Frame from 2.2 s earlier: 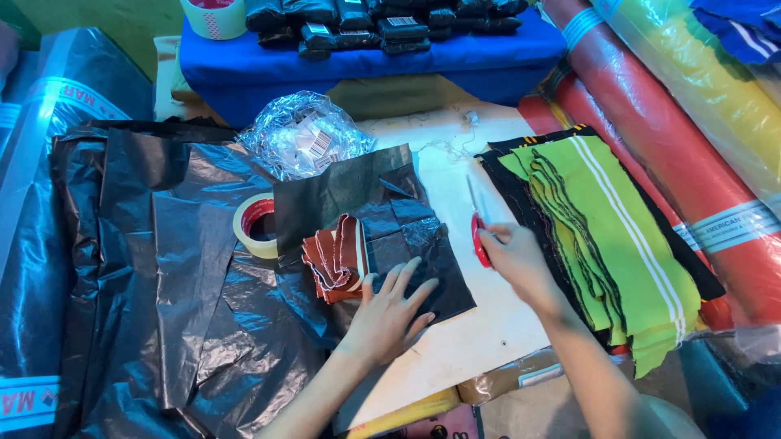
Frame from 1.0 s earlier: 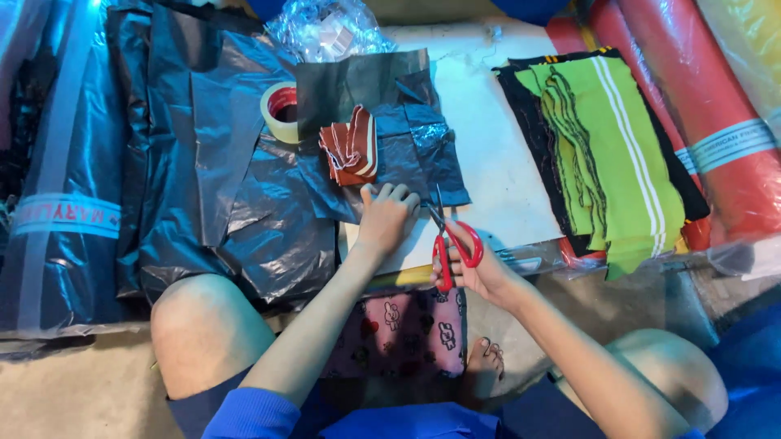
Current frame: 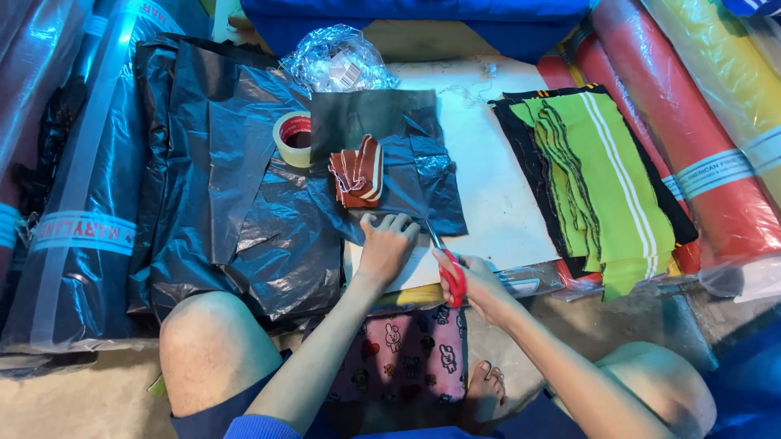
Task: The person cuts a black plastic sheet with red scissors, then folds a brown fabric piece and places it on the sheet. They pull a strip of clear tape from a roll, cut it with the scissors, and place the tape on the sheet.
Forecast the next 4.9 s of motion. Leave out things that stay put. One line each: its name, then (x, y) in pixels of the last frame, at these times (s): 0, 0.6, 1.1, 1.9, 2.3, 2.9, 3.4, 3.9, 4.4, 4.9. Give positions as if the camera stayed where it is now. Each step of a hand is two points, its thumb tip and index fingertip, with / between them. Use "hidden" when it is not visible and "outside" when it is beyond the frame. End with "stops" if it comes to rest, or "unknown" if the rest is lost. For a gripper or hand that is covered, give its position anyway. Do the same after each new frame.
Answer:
red-handled scissors: (445, 265) (436, 189) (420, 120) (405, 166) (408, 168) (408, 167) (412, 164) (406, 168) (401, 157) (424, 163)
black plastic sheet: (384, 165) (360, 168) (342, 125) (342, 125) (342, 125) (342, 125) (360, 150) (379, 153) (382, 146) (386, 178)
brown fabric with white stripes: (358, 173) (358, 173) (358, 173) (358, 173) (358, 173) (358, 173) (358, 173) (358, 173) (358, 173) (353, 154)
crumpled black plastic scrap: (427, 161) (427, 161) (345, 143) (99, 136) (89, 158) (18, 160) (30, 172) stops
left hand: (407, 241)/(409, 243) (423, 206)/(395, 187) (325, 165)/(327, 155) (55, 164)/(1, 124) (124, 166)/(62, 156) (86, 147)/(3, 130) (383, 235)/(381, 221) (399, 222)/(398, 190) (384, 207)/(383, 179) (355, 183)/(344, 155)
right hand: (437, 249)/(441, 273) (429, 192)/(454, 201) (412, 119)/(425, 122) (403, 175)/(416, 168) (406, 175)/(419, 171) (406, 176)/(419, 168) (410, 172)/(423, 166) (406, 179)/(417, 172) (402, 169)/(408, 159) (422, 173)/(440, 163)

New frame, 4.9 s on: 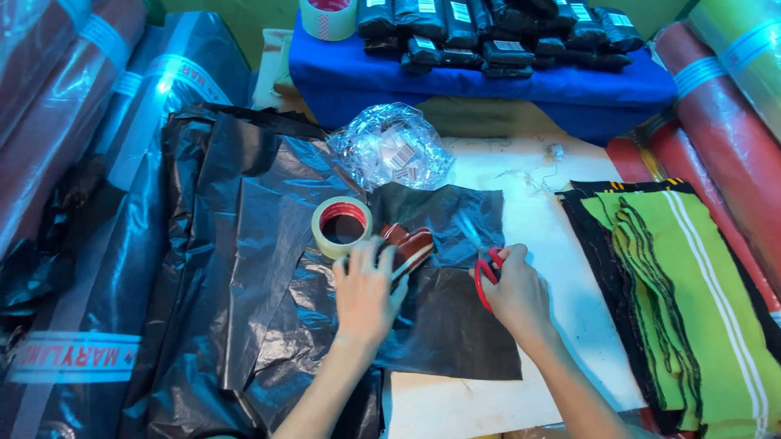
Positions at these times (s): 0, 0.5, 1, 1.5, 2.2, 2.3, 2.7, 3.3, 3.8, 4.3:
red-handled scissors: (484, 261) (483, 249) (490, 248) (511, 240) (521, 246) (519, 244) (537, 215) (554, 210) (558, 208) (538, 211)
black plastic sheet: (442, 280) (438, 274) (433, 277) (454, 270) (467, 257) (467, 257) (475, 251) (477, 237) (483, 233) (428, 220)
brown fabric with white stripes: (404, 249) (368, 253) (323, 270) (317, 294) (307, 288) (305, 289) (431, 347) (457, 355) stops
left hand: (404, 283)/(394, 249) (372, 260)/(367, 241) (338, 291)/(335, 266) (417, 303)/(407, 280) (368, 289)/(367, 253) (363, 293)/(359, 268) (410, 263)/(391, 263) (441, 231)/(409, 191) (410, 169)/(416, 155) (330, 157)/(348, 171)
right hand: (483, 273)/(504, 261) (485, 263)/(500, 247) (494, 264)/(506, 246) (503, 252)/(517, 227) (510, 252)/(529, 242) (511, 256)/(528, 244) (532, 226)/(552, 210) (526, 212)/(552, 201) (535, 215)/(565, 204) (511, 215)/(536, 204)

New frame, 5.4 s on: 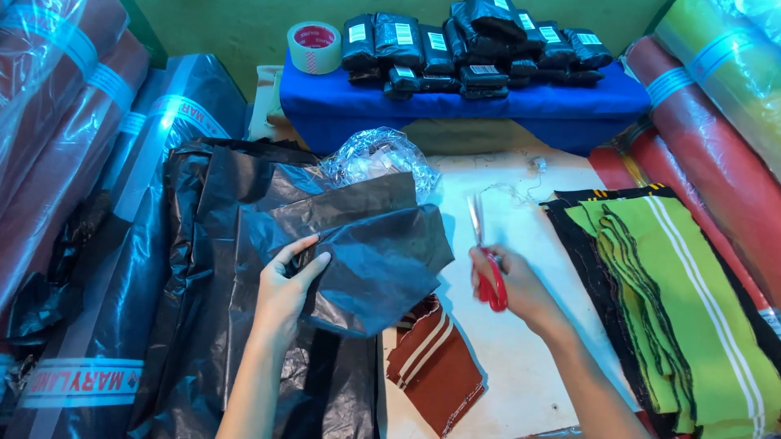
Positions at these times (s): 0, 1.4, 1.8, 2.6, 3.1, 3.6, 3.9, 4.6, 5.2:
red-handled scissors: (486, 261) (479, 261) (459, 286) (460, 291) (456, 285) (455, 284) (455, 287) (455, 288) (467, 302)
black plastic sheet: (360, 256) (352, 249) (346, 227) (366, 241) (370, 241) stops
left hand: (329, 257)/(321, 238) (319, 273)/(342, 256) (321, 260)/(307, 235) (335, 275)/(326, 235) (336, 282)/(327, 234) (334, 284)/(323, 231) (335, 285)/(325, 231) (339, 280)/(328, 231) (342, 285)/(332, 231)
right hand: (475, 249)/(472, 261) (467, 249)/(465, 258) (458, 272)/(449, 299) (460, 282)/(468, 321) (454, 277)/(456, 312) (448, 274)/(448, 305) (449, 276)/(452, 313) (448, 277)/(447, 306) (454, 274)/(443, 311)

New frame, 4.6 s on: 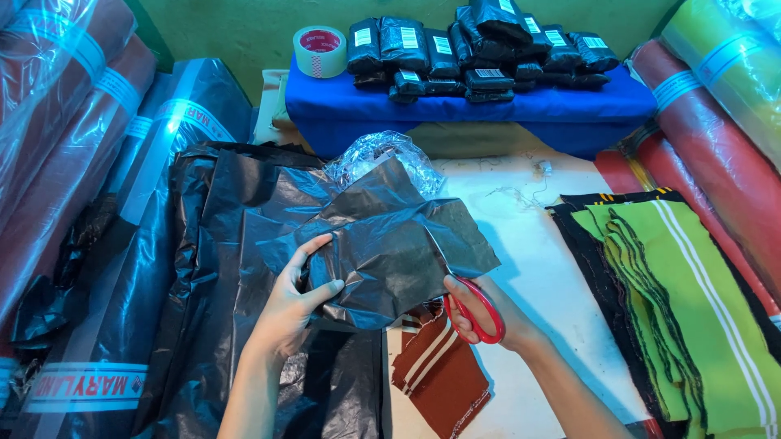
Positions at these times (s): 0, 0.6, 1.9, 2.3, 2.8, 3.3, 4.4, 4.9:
red-handled scissors: (458, 290) (470, 305) (469, 284) (466, 284) (469, 289) (467, 283) stops
black plastic sheet: (383, 246) (377, 247) (389, 268) (390, 270) (389, 272) (392, 271) (393, 266) (391, 265)
left hand: (342, 283)/(331, 234) (345, 288)/(335, 234) (357, 316)/(357, 247) (355, 316)/(356, 245) (357, 318)/(360, 250) (355, 323)/(366, 252) stops
right hand: (451, 280)/(450, 309) (457, 276)/(446, 314) (461, 319)/(454, 274) (454, 271)/(462, 303) (462, 274)/(467, 302) (460, 273)/(460, 305) (453, 274)/(459, 311) (453, 274)/(458, 312)

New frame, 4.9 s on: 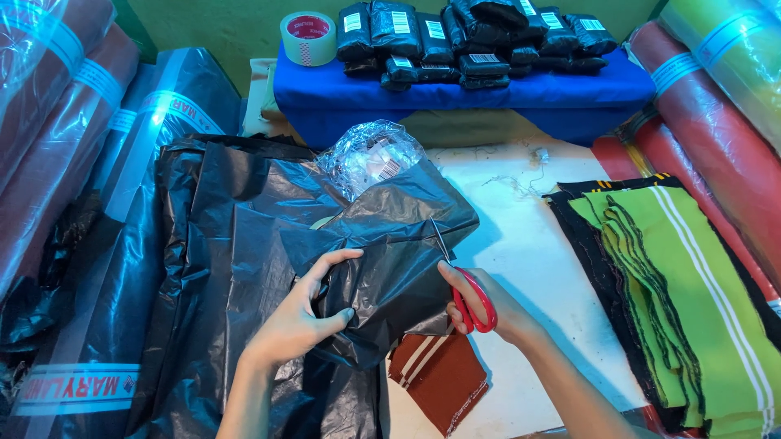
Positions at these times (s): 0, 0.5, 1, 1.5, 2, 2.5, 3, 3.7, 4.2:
red-handled scissors: (458, 279) (457, 278) (457, 285) (456, 286) (453, 284) (451, 285) (452, 286) (445, 297) (452, 286)
black plastic sheet: (384, 259) (389, 258) (370, 268) (373, 291) (376, 291) (374, 287) (378, 290) (374, 307) (383, 292)
left hand: (344, 320)/(361, 250) (358, 303)/(328, 222) (304, 244)/(297, 236) (327, 275)/(321, 228) (342, 283)/(340, 242) (336, 279)/(334, 240) (349, 289)/(319, 228) (362, 313)/(349, 237) (348, 311)/(341, 232)
right hand: (448, 267)/(454, 304) (446, 262)/(454, 305) (448, 273)/(455, 307) (445, 283)/(445, 308) (446, 282)/(444, 311) (444, 274)/(447, 307) (444, 278)/(445, 310) (440, 281)/(444, 332) (444, 274)/(448, 313)

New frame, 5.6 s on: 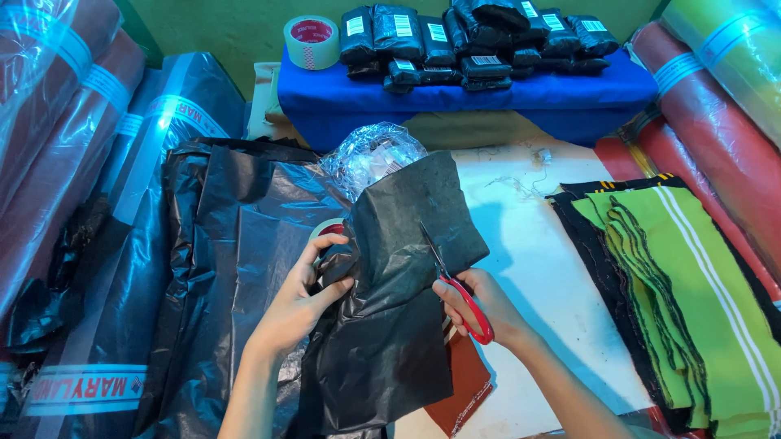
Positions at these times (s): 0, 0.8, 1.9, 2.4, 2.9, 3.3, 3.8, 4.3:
black plastic sheet: (390, 290) (389, 293) (391, 291) (399, 299) (397, 296) (405, 300) stops
left hand: (348, 278)/(350, 243) (361, 284)/(350, 242) (352, 274)/(349, 246) (366, 281)/(363, 252) (364, 272)/(362, 249) (372, 281)/(371, 253) (371, 282)/(372, 254) (374, 286)/(376, 259)

